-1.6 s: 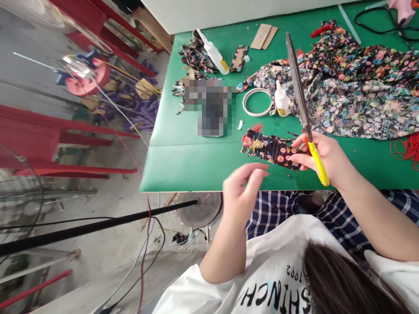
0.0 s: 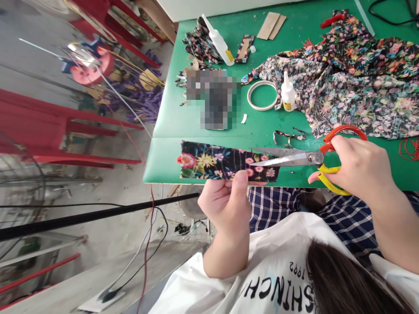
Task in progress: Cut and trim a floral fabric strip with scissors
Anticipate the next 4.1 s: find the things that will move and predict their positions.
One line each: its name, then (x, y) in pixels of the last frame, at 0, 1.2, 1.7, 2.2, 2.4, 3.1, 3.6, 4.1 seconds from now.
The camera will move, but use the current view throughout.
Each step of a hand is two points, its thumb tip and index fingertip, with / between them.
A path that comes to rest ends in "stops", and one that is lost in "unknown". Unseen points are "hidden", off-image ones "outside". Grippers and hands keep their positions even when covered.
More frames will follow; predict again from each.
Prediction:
scissors with red and yellow handles: (314, 158) (313, 158) (322, 148) (308, 160) stops
black floral fabric strip with red tassel: (229, 163) (232, 162) (236, 163) (245, 164) (246, 163) (250, 163) (251, 163) (255, 164)
left hand: (242, 170)/(238, 187) (243, 170)/(238, 184) (244, 171)/(243, 181) (254, 173)/(251, 184) (254, 173)/(253, 185) (255, 174)/(249, 189) (258, 173)/(253, 186) (264, 171)/(261, 184)
right hand: (308, 171)/(330, 153) (314, 162)/(329, 153) (308, 165)/(329, 151) (302, 171)/(322, 156) (304, 168)/(324, 157) (308, 164)/(326, 157) (307, 164)/(328, 159) (299, 178)/(321, 158)

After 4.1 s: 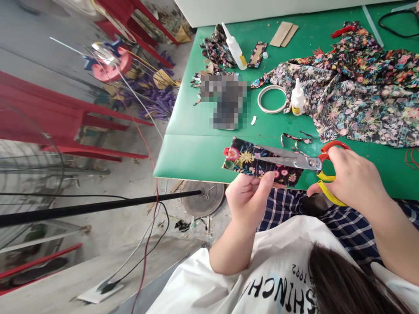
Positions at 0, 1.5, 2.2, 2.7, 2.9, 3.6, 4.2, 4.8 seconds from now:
scissors with red and yellow handles: (314, 164) (314, 160) (331, 159) (339, 160) (337, 160) (337, 159) (342, 156) (332, 161)
black floral fabric strip with red tassel: (264, 164) (278, 168) (270, 182) (274, 187) (274, 187) (274, 188) (277, 187) (280, 188)
left hand: (273, 171)/(269, 184) (287, 177)/(286, 185) (270, 186)/(275, 172) (271, 191)/(270, 195) (272, 193)/(275, 194) (270, 191)/(277, 185) (276, 189)/(278, 196) (280, 189)/(283, 197)
right hand: (305, 180)/(327, 162) (317, 166)/(329, 163) (327, 164)/(346, 157) (336, 163)/(352, 155) (335, 165)/(351, 157) (342, 156)/(356, 161) (327, 167)/(350, 154) (321, 169)/(348, 159)

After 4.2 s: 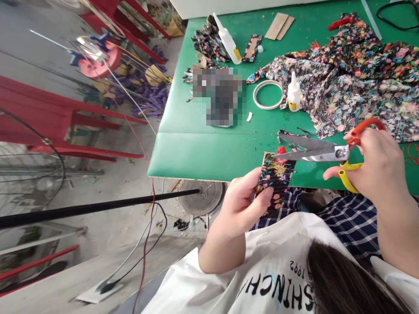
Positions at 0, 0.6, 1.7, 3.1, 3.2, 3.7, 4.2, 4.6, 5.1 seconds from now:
scissors with red and yellow handles: (339, 153) (329, 158) (331, 156) (331, 155) (331, 155) (345, 143) (335, 147) (322, 157) (339, 142)
black floral fabric strip with red tassel: (274, 185) (276, 185) (272, 184) (273, 183) (273, 183) (266, 162) (262, 158) (250, 159) (263, 159)
left hand: (272, 186)/(275, 194) (276, 186)/(279, 194) (272, 185)/(276, 183) (272, 186)/(273, 191) (274, 186)/(275, 188) (254, 152)/(267, 156) (251, 145)/(268, 154) (249, 145)/(260, 131) (277, 160)/(277, 145)
right hand: (325, 164)/(348, 150) (318, 165)/(345, 155) (322, 164)/(347, 154) (329, 156)/(351, 161) (329, 155)/(352, 162) (325, 170)/(345, 147) (318, 164)/(347, 157) (304, 181)/(324, 169) (292, 167)/(313, 159)

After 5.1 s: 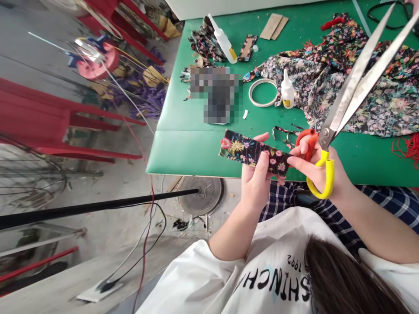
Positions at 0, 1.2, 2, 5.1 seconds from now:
scissors with red and yellow handles: (327, 135) (334, 129) (360, 109) (321, 167)
black floral fabric strip with red tassel: (255, 153) (260, 171) (275, 153) hidden
left hand: (268, 152)/(270, 140) (290, 166)/(292, 160) (278, 155)/(273, 153) unknown
right hand: (283, 160)/(303, 153) (291, 157)/(309, 147) (317, 134)/(325, 135) (327, 154)/(339, 159)

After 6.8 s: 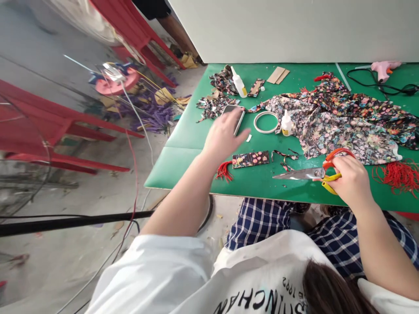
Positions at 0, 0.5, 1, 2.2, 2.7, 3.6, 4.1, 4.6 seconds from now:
scissors with red and yellow handles: (317, 174) (319, 165) (324, 159) (313, 172) (311, 174) (309, 177) (307, 179) (316, 175)
black floral fabric strip with red tassel: (251, 160) (252, 159) (245, 159) (254, 174) (255, 176) (256, 179) (259, 180) (261, 180)
left hand: (249, 129)/(241, 108) (254, 164)/(256, 144) (253, 163)/(254, 148) (265, 169)/(267, 168) unknown
right hand: (321, 169)/(328, 171) (315, 168)/(333, 171) (314, 169)/(329, 155) (308, 180)/(322, 158) (308, 179)/(320, 161) (309, 175)/(320, 167) (309, 176)/(320, 169) (307, 181)/(322, 164)

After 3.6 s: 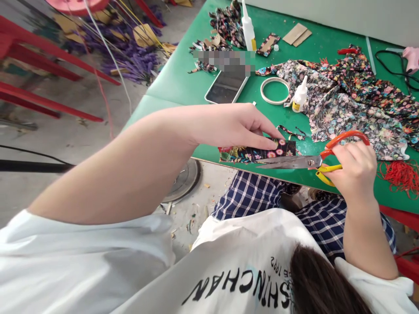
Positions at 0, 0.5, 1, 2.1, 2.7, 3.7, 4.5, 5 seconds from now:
scissors with red and yellow handles: (313, 162) (311, 164) (322, 161) (312, 165) (312, 165) (320, 163) (309, 166) (309, 167)
black floral fabric strip with red tassel: (259, 153) (261, 154) (265, 154) (269, 156) (269, 157) (272, 154) (279, 158) (281, 158)
left hand: (277, 147)/(280, 150) (280, 149)/(284, 152) (282, 148)/(285, 150) (289, 149)/(289, 153) (290, 150)/(290, 153) (292, 148)/(292, 155) (298, 151)/(299, 159) (300, 152)/(301, 159)
right hand: (315, 160)/(327, 154) (315, 160)/(326, 156) (312, 166)/(330, 151) (315, 164)/(327, 158) (315, 161)/(329, 164) (311, 169)/(331, 159) (312, 163)/(324, 162) (315, 161)/(325, 164)

